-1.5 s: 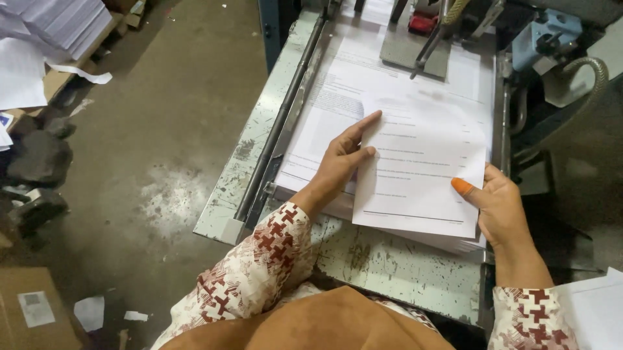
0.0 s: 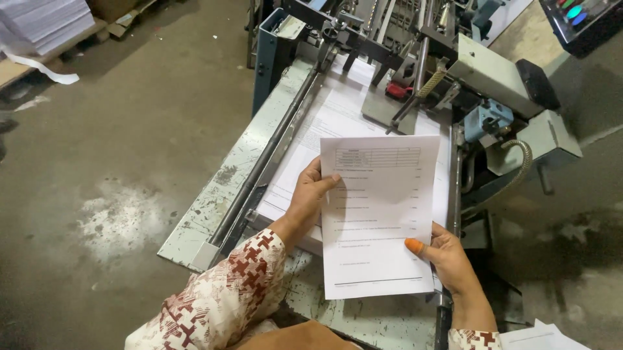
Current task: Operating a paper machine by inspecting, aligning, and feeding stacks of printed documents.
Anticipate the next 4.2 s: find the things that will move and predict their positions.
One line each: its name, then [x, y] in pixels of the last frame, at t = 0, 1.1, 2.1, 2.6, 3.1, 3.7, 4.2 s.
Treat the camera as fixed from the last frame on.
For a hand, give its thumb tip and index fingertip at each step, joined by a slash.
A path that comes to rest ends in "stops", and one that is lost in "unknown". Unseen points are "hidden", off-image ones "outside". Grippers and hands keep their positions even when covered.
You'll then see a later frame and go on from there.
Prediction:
folded printed sheet: [378, 216] [378, 216] [387, 208] [388, 201] [447, 160] [356, 35] [289, 65]
left hand: [340, 176]/[341, 157] [341, 176]/[342, 154] [343, 174]/[349, 160] [345, 176]/[349, 163] [372, 227]/[377, 217] [387, 278]/[399, 236] [393, 259]/[398, 232]
right hand: [407, 243]/[404, 224] [407, 243]/[405, 223] [415, 240]/[415, 218] [434, 248]/[431, 232] [482, 224]/[485, 210] [382, 94]/[388, 83] [306, 110]/[313, 105]

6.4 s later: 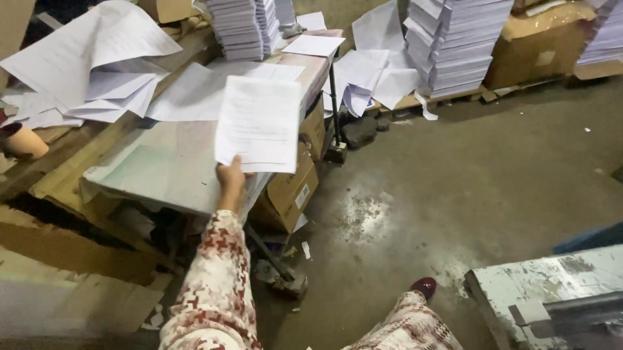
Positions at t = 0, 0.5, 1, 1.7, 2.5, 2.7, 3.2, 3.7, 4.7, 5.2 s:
folded printed sheet: [258, 123] [207, 166] hidden hidden hidden hidden hidden hidden hidden hidden
left hand: [238, 155]/[232, 160] [212, 190]/[174, 193] [458, 175]/[447, 129] outside outside outside outside outside outside outside

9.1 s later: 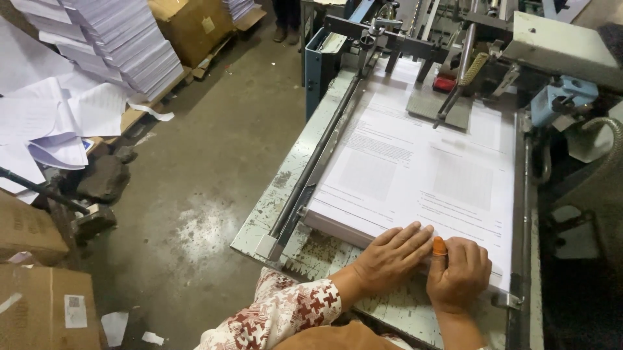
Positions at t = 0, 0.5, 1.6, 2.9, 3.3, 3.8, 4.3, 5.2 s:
bundle of folded printed sheets: hidden hidden outside [295, 81] [312, 84] [302, 95] [311, 103] [444, 206]
left hand: [416, 257]/[435, 240] [419, 261]/[435, 240] [411, 258]/[434, 224] [289, 106]/[291, 98] [313, 108]/[318, 101] [298, 147]/[304, 140] [269, 148]/[277, 142] [343, 186]/[355, 182]
right hand: [438, 241]/[444, 245] [438, 240]/[444, 244] [444, 245]/[452, 251] [440, 239]/[447, 243] [461, 218]/[451, 216] [403, 140]/[403, 147] [350, 125]/[361, 122] [443, 266]/[476, 254]

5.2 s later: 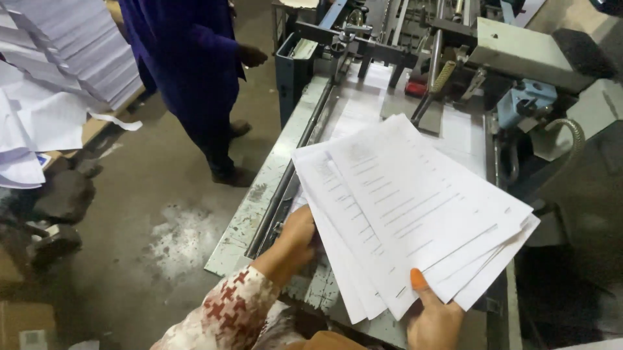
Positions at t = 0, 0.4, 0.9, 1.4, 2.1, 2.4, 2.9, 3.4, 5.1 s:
bundle of folded printed sheets: [409, 219] [380, 217] [385, 213] [380, 206] [387, 208] [392, 214] [390, 213] [390, 212] [360, 200]
left hand: [312, 198]/[324, 193] [329, 218]/[324, 191] [328, 217]/[326, 191] [325, 214]/[319, 188] [325, 222]/[317, 195] [326, 222]/[320, 197] [326, 223]/[320, 198] [325, 226]/[318, 196] [322, 222]/[319, 195]

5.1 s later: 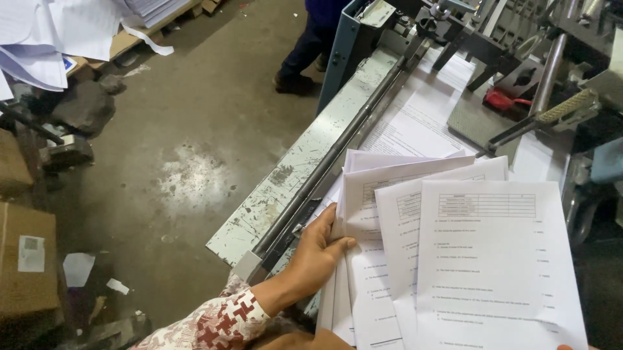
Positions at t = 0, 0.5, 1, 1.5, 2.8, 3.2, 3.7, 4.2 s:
bundle of folded printed sheets: [428, 258] [430, 258] [413, 266] [415, 277] outside stops
folded printed sheet: hidden hidden [504, 276] [489, 277] [388, 243] [405, 258] [461, 274] [497, 224]
left hand: [354, 242]/[357, 208] [356, 240]/[360, 210] [354, 238]/[350, 199] [352, 237]/[335, 186] [341, 254]/[346, 214] [333, 252]/[330, 202] [368, 210]/[384, 174] [353, 178]/[382, 177]

